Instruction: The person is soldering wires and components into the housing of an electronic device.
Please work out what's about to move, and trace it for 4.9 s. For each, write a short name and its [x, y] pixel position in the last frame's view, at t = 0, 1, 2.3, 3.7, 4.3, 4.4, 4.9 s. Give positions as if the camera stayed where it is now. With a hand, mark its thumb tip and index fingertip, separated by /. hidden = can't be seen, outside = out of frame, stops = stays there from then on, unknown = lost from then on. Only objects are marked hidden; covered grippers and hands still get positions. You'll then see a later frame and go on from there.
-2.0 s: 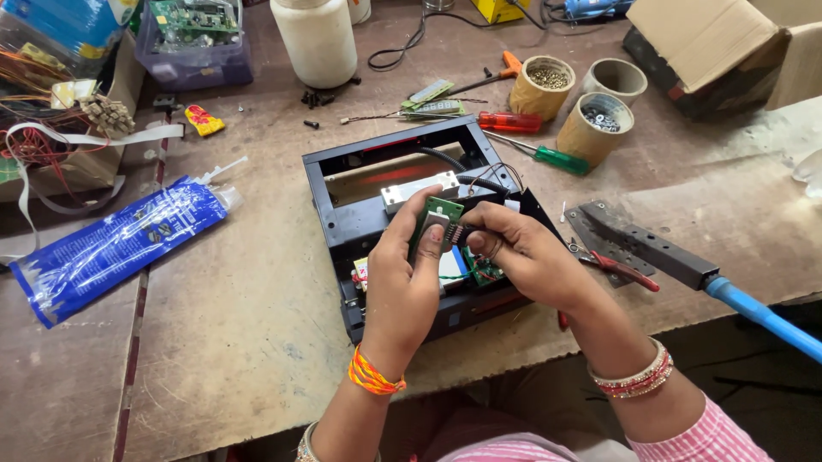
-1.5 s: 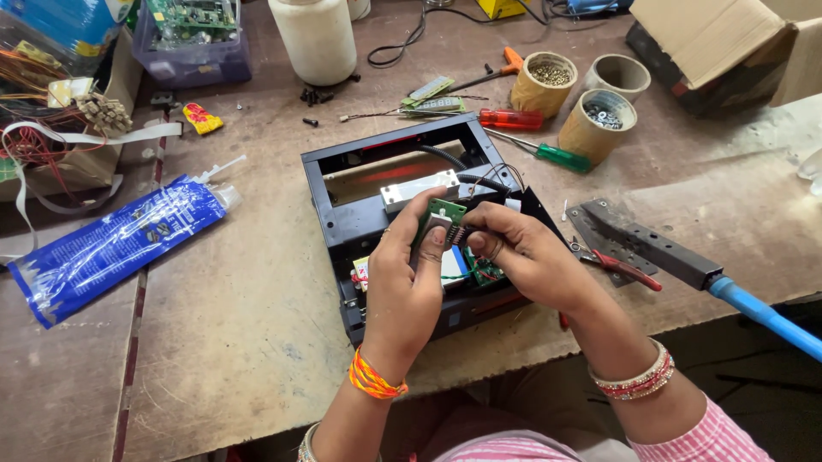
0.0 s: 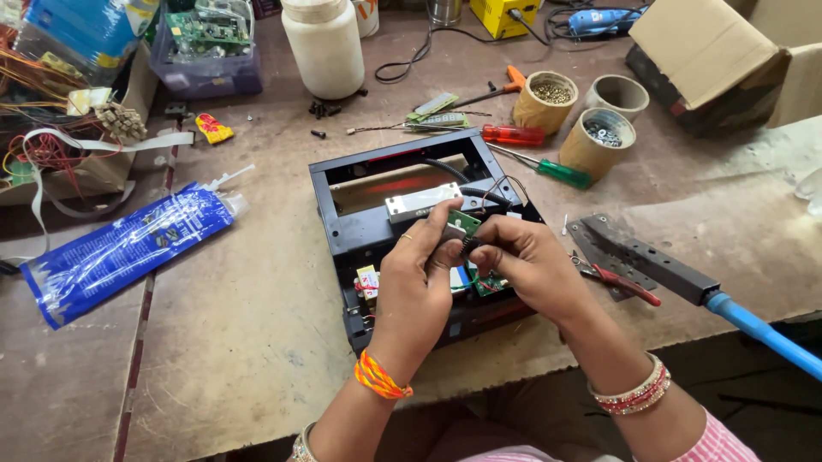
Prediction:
green LED display circuit board: [460, 228] [441, 240] [465, 230] [471, 234] stops
grey ribbon cable with black connector: [473, 244] [484, 269] stops
left hand: [453, 245]/[456, 199] [452, 236]/[438, 193] [455, 259]/[461, 220] [446, 258]/[466, 216] stops
right hand: [471, 256]/[478, 259] [576, 277]/[588, 248] [544, 297]/[544, 265] [530, 305]/[547, 267] stops

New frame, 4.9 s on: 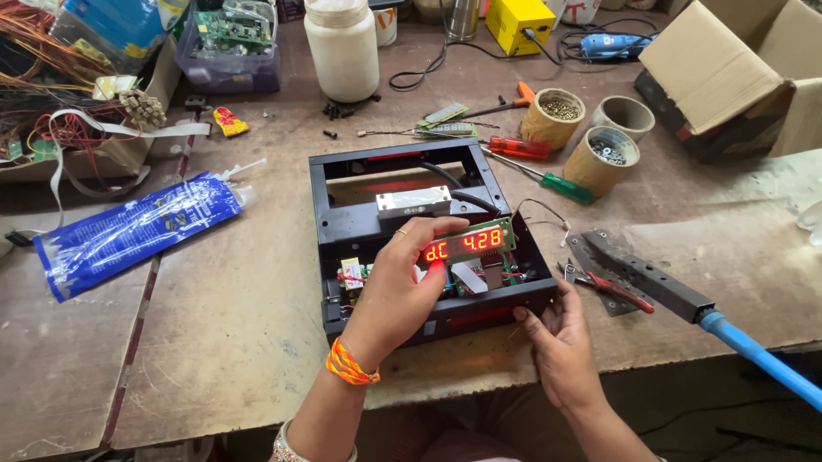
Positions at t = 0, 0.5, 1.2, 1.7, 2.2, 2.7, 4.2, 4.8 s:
left hand: [437, 265]/[461, 224] [440, 265]/[464, 225] [440, 264]/[463, 226] [437, 263]/[459, 221] [451, 261]/[454, 219] [454, 263]/[459, 222] [447, 274]/[466, 232] [428, 274]/[459, 234]

